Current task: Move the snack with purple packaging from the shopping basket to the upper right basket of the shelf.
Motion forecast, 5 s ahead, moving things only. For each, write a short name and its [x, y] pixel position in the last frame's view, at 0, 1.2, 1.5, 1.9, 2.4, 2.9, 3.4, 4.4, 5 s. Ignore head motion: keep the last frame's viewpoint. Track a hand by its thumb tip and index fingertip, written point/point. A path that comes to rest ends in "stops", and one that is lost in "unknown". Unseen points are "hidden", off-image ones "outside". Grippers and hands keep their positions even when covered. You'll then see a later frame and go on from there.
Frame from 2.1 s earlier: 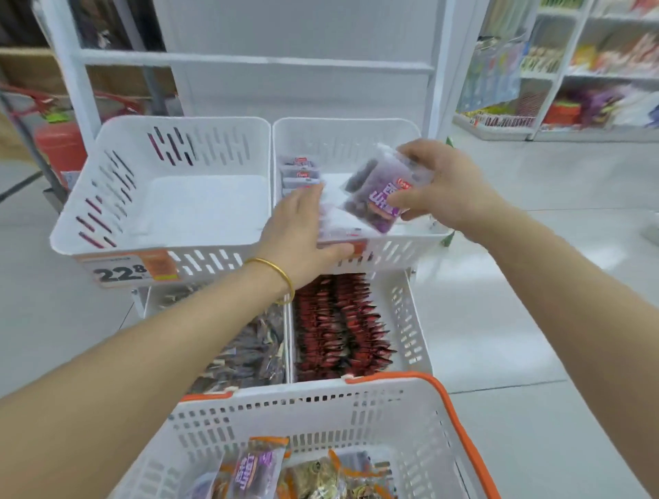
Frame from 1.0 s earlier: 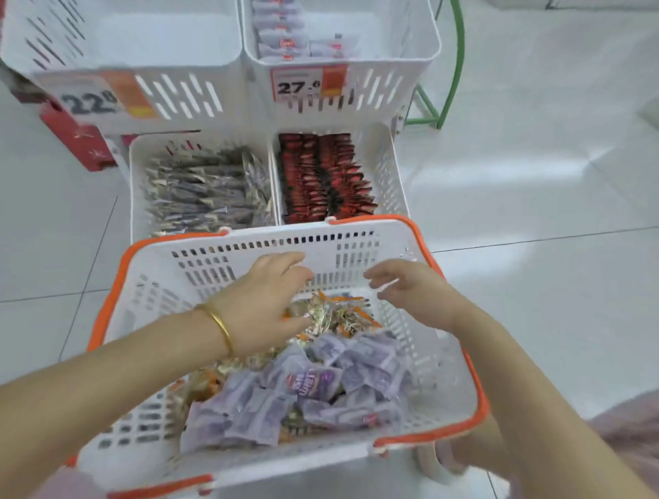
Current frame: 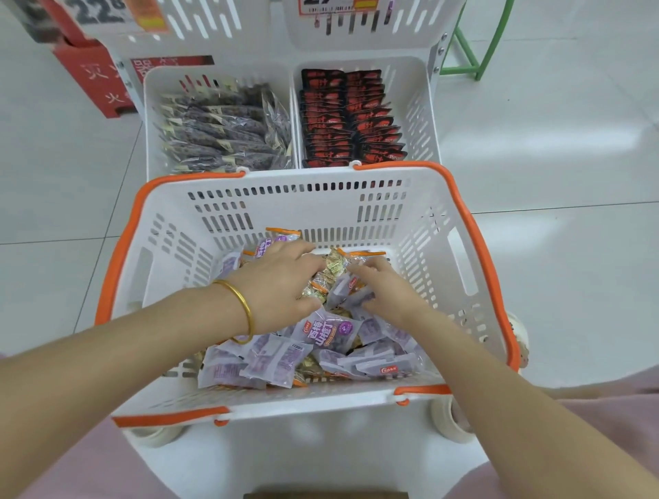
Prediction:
purple snack packets: [352, 290] [356, 196] [339, 185] [362, 24] outside outside stops
purple snack packets: hidden hidden hidden hidden hidden hidden [376, 310] [358, 309] [356, 278]
left hand: [321, 294]/[328, 259] [334, 160]/[348, 176] [354, 208]/[346, 161] [373, 80]/[356, 8] outside outside [310, 256]/[308, 234] [326, 296]/[337, 267] [307, 288]/[315, 261]
right hand: [366, 300]/[349, 269] [360, 177]/[369, 158] [328, 145]/[343, 106] [370, 50]/[351, 18] outside outside [415, 288]/[390, 269] [357, 334]/[354, 294] [352, 286]/[352, 253]

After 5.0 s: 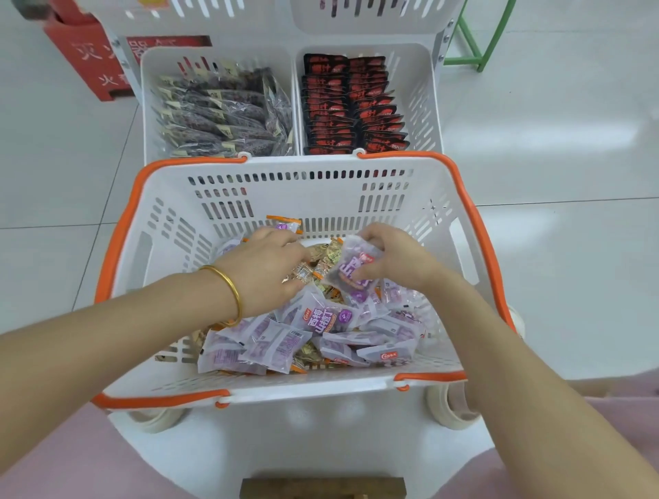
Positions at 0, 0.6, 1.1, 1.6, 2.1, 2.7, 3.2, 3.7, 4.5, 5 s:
purple snack packets: [357, 265] [320, 298] [321, 208] [313, 145] outside outside outside stops
purple snack packets: hidden hidden [376, 286] [376, 286] [376, 286] [376, 286] [376, 286] [367, 285] [365, 279] [339, 234]
left hand: [309, 274]/[317, 248] [291, 268]/[295, 237] [289, 175]/[270, 197] [334, 174]/[312, 125] outside outside outside [297, 244]/[299, 231] [324, 242]/[331, 224] [326, 246]/[342, 190]
right hand: [352, 274]/[353, 242] [323, 310]/[320, 274] [345, 215]/[354, 180] [304, 147]/[316, 114] outside outside outside [368, 284]/[373, 260] [355, 291]/[366, 275] [331, 234]/[331, 214]

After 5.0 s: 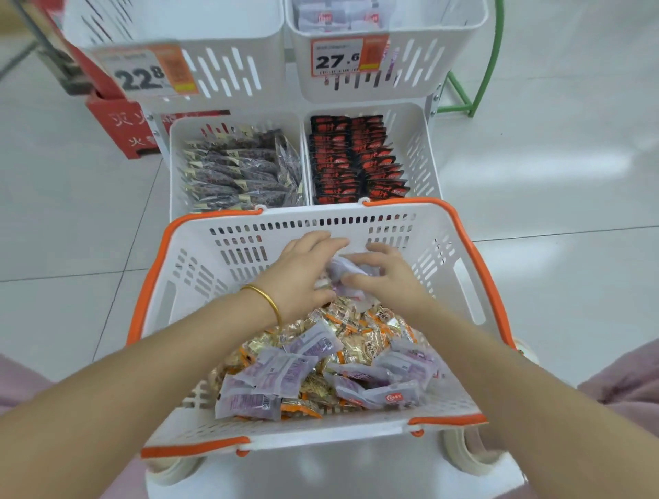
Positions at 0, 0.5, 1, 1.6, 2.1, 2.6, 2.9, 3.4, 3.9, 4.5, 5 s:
purple snack packets: [348, 276] [342, 208] [319, 178] [324, 177] [329, 167] [333, 168] [332, 172] outside outside outside outside
left hand: [337, 289]/[350, 237] [335, 193]/[295, 185] [293, 157]/[290, 153] [300, 173]/[297, 168] [300, 149]/[316, 144] [350, 176]/[337, 125] [339, 187]/[330, 123] [372, 20]/outside outside outside outside
right hand: [341, 277]/[340, 258] [350, 138]/[309, 207] [321, 195]/[310, 187] [328, 175]/[341, 170] [331, 141]/[346, 135] [335, 130]/[357, 127] [326, 134]/[329, 145] outside outside outside outside

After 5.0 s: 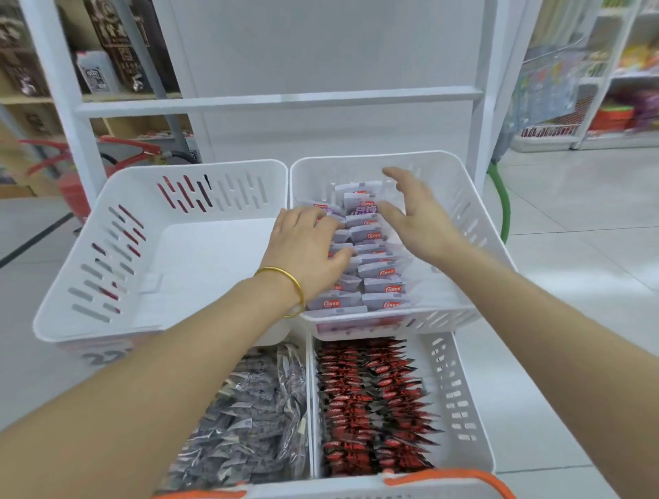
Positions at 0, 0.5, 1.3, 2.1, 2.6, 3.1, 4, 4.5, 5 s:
purple snack packets: outside outside outside outside outside outside [454, 346] [447, 284] [428, 291]
left hand: [354, 246]/[341, 222] outside outside outside outside outside [442, 394]/[400, 273] [416, 296]/[404, 257] [415, 299]/[402, 258]
right hand: [381, 198]/[383, 166] outside outside outside outside outside [463, 372]/[471, 322] [457, 286]/[451, 265] [447, 293]/[425, 274]

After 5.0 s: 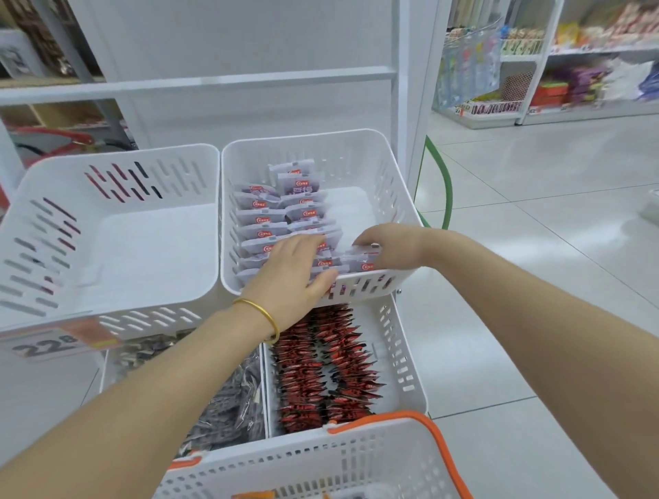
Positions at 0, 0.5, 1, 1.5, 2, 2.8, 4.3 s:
purple snack packets: hidden outside outside outside outside outside [351, 239]
left hand: [336, 265]/[326, 229] [303, 498]/[311, 437] outside outside outside outside [330, 300]/[317, 273]
right hand: [371, 258]/[355, 244] [381, 474]/[345, 445] outside outside outside outside [395, 255]/[362, 225]

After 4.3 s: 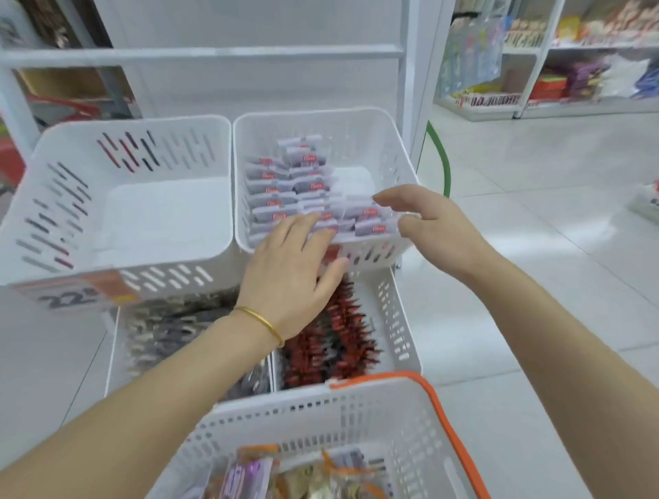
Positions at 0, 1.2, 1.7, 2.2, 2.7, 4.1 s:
purple snack packets: hidden outside outside outside outside [307, 384]
left hand: [341, 257]/[327, 237] outside outside outside [226, 496]/[224, 475] [316, 415]/[278, 301]
right hand: [401, 220]/[371, 191] outside outside outside outside/[297, 494] [305, 422]/[286, 341]

